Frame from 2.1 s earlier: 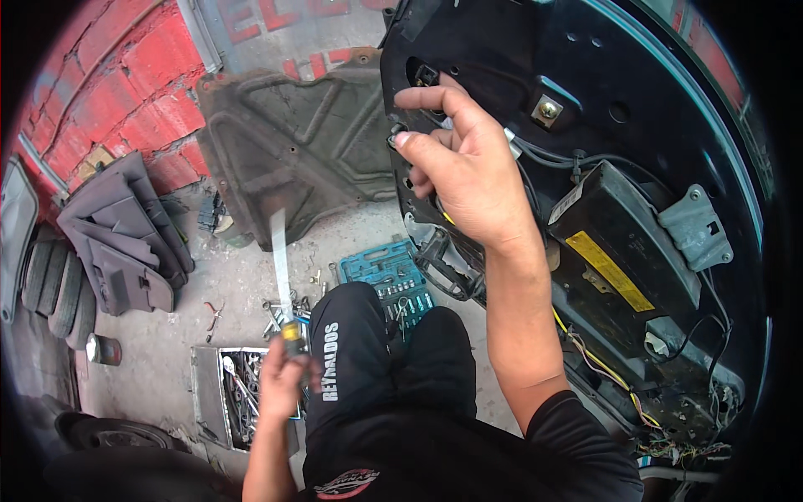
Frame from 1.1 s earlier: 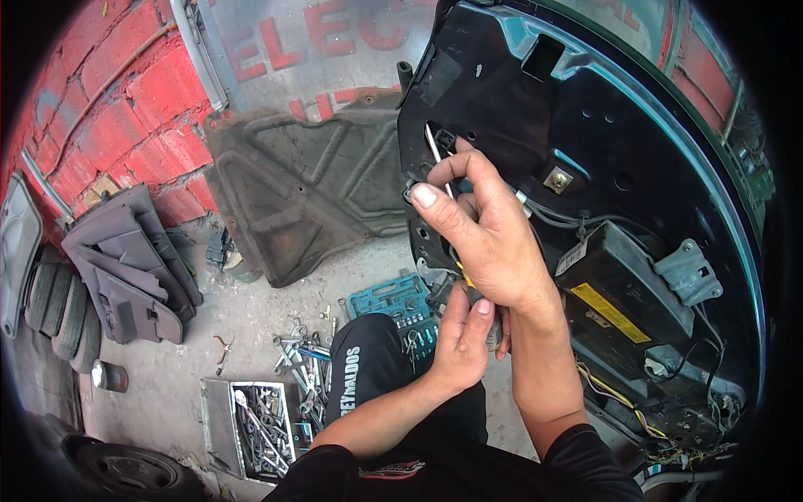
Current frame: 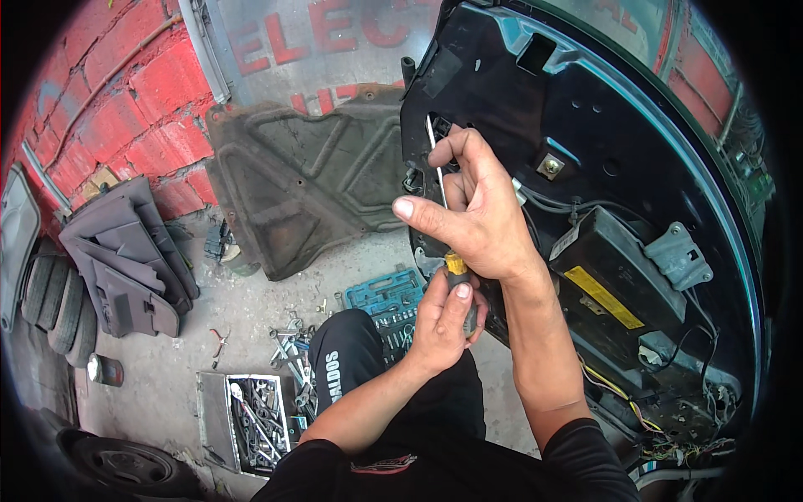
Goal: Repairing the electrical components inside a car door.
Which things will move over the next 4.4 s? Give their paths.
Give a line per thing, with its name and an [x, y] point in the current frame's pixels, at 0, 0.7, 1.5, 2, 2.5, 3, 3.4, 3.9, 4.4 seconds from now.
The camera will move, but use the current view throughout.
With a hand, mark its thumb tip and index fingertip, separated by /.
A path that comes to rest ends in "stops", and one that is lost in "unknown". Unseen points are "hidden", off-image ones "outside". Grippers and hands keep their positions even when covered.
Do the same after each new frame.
flathead screwdriver with yellow-collared handle: [444, 203] [445, 189] [447, 203] [308, 343] hidden hidden hidden hidden hidden
small black wired switch connector: [443, 127] [443, 127] [443, 127] [443, 127] [443, 127] [443, 127] [443, 127] [444, 130] [425, 162]
left hand: [462, 279]/[474, 281] [469, 272]/[484, 275] [464, 291]/[477, 287] [316, 350]/[307, 350] [319, 310]/[310, 299] [444, 157]/[386, 100] [452, 133]/[408, 81] [455, 140]/[436, 129] [402, 182]/[406, 172]
right hand: [400, 205]/[434, 166] [413, 196]/[434, 159] [424, 211]/[450, 162] [465, 163]/[476, 152] [472, 167]/[477, 160] [536, 230]/[544, 206] [612, 264]/[628, 242] [607, 266]/[624, 246] [609, 272]/[624, 248]

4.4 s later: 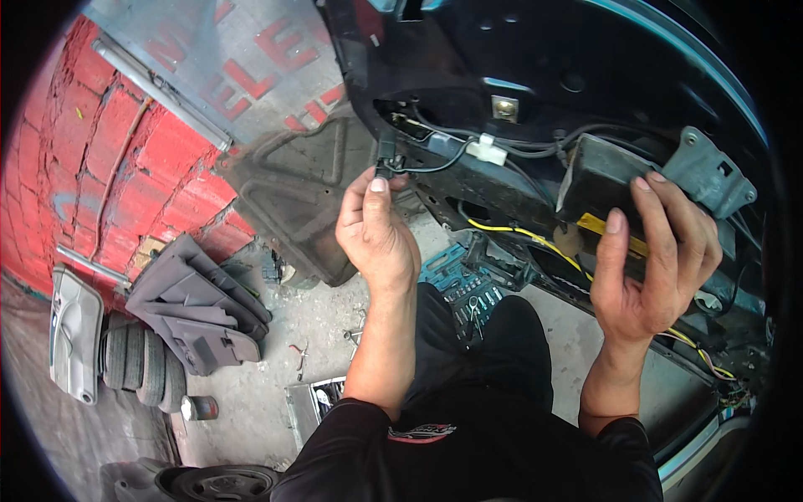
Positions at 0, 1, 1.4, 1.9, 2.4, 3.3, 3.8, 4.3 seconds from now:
small black wired switch connector: [386, 153] [391, 182] [388, 192] [375, 181] [367, 183] [403, 198] [381, 190] [375, 182]
left hand: [372, 181]/[377, 168] [377, 218]/[386, 191] [371, 217]/[391, 202] [394, 197]/[374, 196] [393, 214]/[364, 189] [410, 210]/[385, 194] [397, 201]/[376, 181] [380, 192]/[367, 164]

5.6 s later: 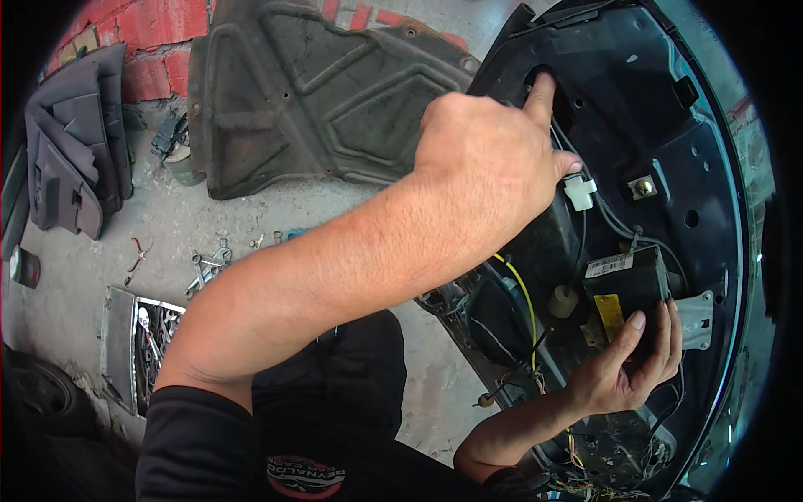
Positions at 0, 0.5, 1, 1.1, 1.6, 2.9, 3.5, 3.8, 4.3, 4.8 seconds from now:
small black wired switch connector: hidden hidden hidden hidden hidden hidden hidden hidden [472, 155] [506, 140]
left hand: [558, 163]/[527, 86] [511, 190]/[507, 120] [471, 206]/[469, 186] [482, 205]/[471, 181] [503, 201]/[478, 177] [500, 193]/[481, 164] [493, 204]/[475, 178] [498, 191]/[482, 157] [470, 180]/[462, 147] [486, 145]/[489, 116]
right hand: [643, 316]/[664, 302] [675, 435]/[676, 385] [661, 174]/[589, 112] [665, 167]/[611, 106] [685, 155]/[654, 109] [673, 175]/[644, 132] [659, 162]/[614, 122] [679, 159]/[651, 146] [650, 177]/[590, 154] [526, 176]/[542, 160]

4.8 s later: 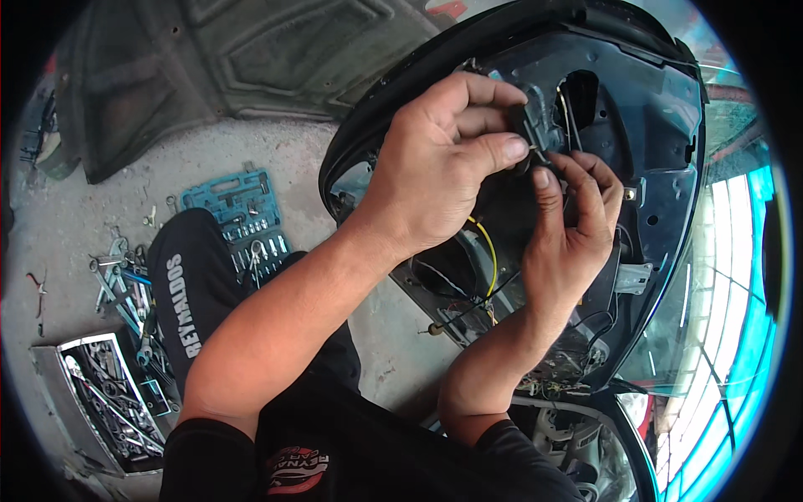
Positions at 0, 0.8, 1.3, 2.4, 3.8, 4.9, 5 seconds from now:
small black wired switch connector: [528, 131] [567, 134] [509, 139] [488, 150] [558, 153] [572, 97] [575, 95]
left hand: [521, 143]/[516, 100] [568, 168]/[551, 109] [514, 170]/[494, 119] [487, 170]/[473, 134] [543, 179]/[538, 154] [576, 107]/[556, 103] [577, 104]/[556, 102]
right hand: [538, 170]/[553, 155] [556, 170]/[563, 158] [520, 174]/[532, 152] [626, 175]/[615, 133] [535, 183]/[571, 163] [542, 160]/[570, 141] [548, 157]/[572, 142]

